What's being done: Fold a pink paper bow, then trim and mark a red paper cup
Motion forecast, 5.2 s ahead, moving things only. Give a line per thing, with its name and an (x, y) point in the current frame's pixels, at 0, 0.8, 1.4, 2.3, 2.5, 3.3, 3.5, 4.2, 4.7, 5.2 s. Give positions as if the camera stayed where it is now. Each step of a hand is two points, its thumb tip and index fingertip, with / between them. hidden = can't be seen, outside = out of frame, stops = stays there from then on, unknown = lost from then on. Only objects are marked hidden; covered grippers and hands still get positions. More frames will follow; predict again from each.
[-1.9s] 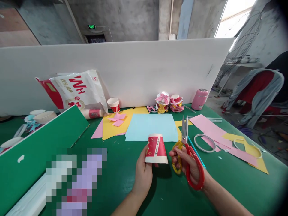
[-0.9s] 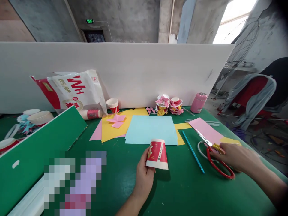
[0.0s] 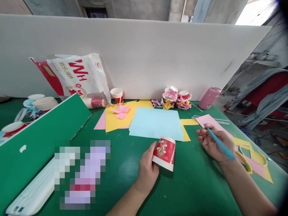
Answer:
red paper cup with trimmed rim: (164, 153) (182, 152) (169, 153) (163, 159) (160, 157) (158, 156) (160, 160) (162, 155) stops
long blue pencil: (220, 143) (230, 160) (220, 164) (220, 162) (227, 161) (218, 169) (217, 170) (217, 168) (208, 158) (199, 154)
left hand: (155, 159)/(156, 143) (160, 156)/(161, 151) (167, 160)/(169, 155) (163, 164)/(164, 159) (164, 165)/(162, 158) (164, 167)/(166, 160) (168, 178)/(168, 163) (161, 157)/(167, 155) (164, 160)/(171, 159) (164, 157)/(168, 164)
right hand: (209, 129)/(205, 128) (195, 147)/(194, 141) (190, 147)/(187, 140) (193, 139)/(184, 137) (197, 139)/(185, 136) (179, 157)/(177, 160) (183, 164)/(180, 166) (179, 155)/(175, 158) (175, 157)/(171, 163) (173, 162)/(169, 169)

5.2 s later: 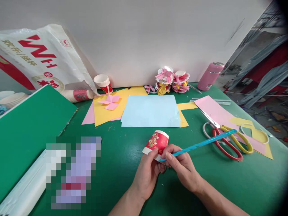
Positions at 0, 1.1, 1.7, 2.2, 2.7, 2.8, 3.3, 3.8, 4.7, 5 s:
long blue pencil: (198, 145) (207, 147) (217, 149) (210, 147) (209, 149) (209, 149) (209, 149) (215, 153) (207, 149) (206, 149)
left hand: (158, 148)/(163, 156) (153, 145)/(160, 140) (158, 149)/(161, 146) (160, 150)/(163, 147) (161, 151)/(162, 146) (161, 151)/(162, 146) (161, 151)/(162, 146) (160, 151)/(161, 148) (158, 153)/(163, 150) (159, 153)/(162, 149)
right hand: (167, 154)/(164, 161) (176, 141)/(169, 144) (181, 141)/(176, 144) (171, 144)/(169, 149) (166, 147)/(166, 152) (166, 147)/(166, 152) (166, 146)/(166, 152) (170, 146)/(169, 149) (163, 148)/(164, 152) (163, 147)/(163, 153)

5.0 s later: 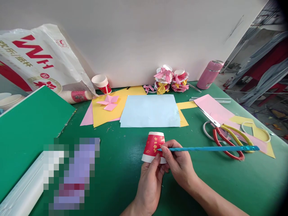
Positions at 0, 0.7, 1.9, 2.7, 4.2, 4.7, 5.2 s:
red paper cup with trimmed rim: (155, 147) (154, 147) (153, 148) (152, 147) (152, 147) (163, 152) (158, 153)
long blue pencil: (207, 149) (207, 145) (206, 149) (203, 145) (205, 140) (198, 170) (199, 172)
left hand: (158, 154)/(162, 149) (157, 151)/(162, 147) (155, 152)/(161, 149) (154, 151)/(161, 146) (153, 150)/(159, 148) (158, 152)/(163, 150) (161, 157)/(159, 153)
right hand: (163, 147)/(163, 153) (161, 147)/(163, 154) (159, 148)/(162, 153) (158, 148)/(162, 153) (161, 146)/(166, 152) (175, 135)/(171, 128) (174, 136)/(171, 128)

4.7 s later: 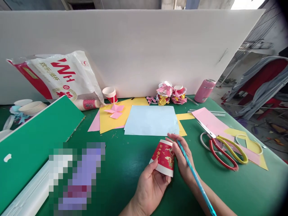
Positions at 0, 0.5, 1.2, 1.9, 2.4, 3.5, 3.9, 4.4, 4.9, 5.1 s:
red paper cup with trimmed rim: (164, 158) (159, 158) (155, 157) (156, 158) (156, 158) (154, 157) stops
long blue pencil: (194, 175) (196, 177) (219, 167) (221, 181) (227, 184) (203, 156) (200, 152) (198, 153) (198, 153) (199, 151)
right hand: (174, 143)/(171, 137) (173, 143)/(171, 136) (179, 149)/(173, 148) (175, 158)/(173, 160) (180, 156)/(175, 158) (167, 151)/(167, 155) (163, 154)/(164, 158) (160, 156)/(161, 160) stops

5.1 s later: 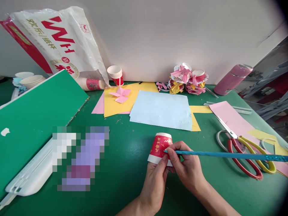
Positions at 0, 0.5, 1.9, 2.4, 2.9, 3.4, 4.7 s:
long blue pencil: (225, 155) (227, 153) (221, 150) (223, 146) (218, 152) (226, 158) (225, 157)
right hand: (169, 150)/(170, 156) (170, 150)/(172, 156) (168, 149)/(171, 155) (182, 141)/(181, 147) (180, 144)/(176, 146) (175, 150)/(176, 154) (170, 150)/(172, 155)

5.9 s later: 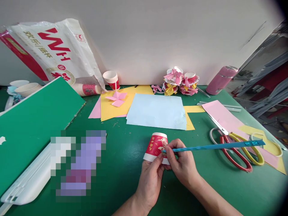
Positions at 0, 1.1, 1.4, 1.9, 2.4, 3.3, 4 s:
red paper cup with trimmed rim: (157, 148) (157, 147) (157, 147) (157, 147) (161, 148) (165, 156) (161, 153)
long blue pencil: (212, 147) (213, 145) (211, 145) (212, 145) (231, 169) (226, 171) (221, 154)
left hand: (163, 151)/(164, 145) (163, 152)/(165, 147) (163, 151)/(164, 145) (163, 152)/(164, 146) (162, 150)/(164, 151) (173, 162)/(173, 160) (168, 156)/(172, 156)
right hand: (165, 148)/(168, 153) (167, 146)/(171, 153) (166, 147)/(169, 152) (166, 147)/(171, 154) (188, 134)/(184, 131) (191, 134)/(184, 127) (175, 151)/(176, 154)

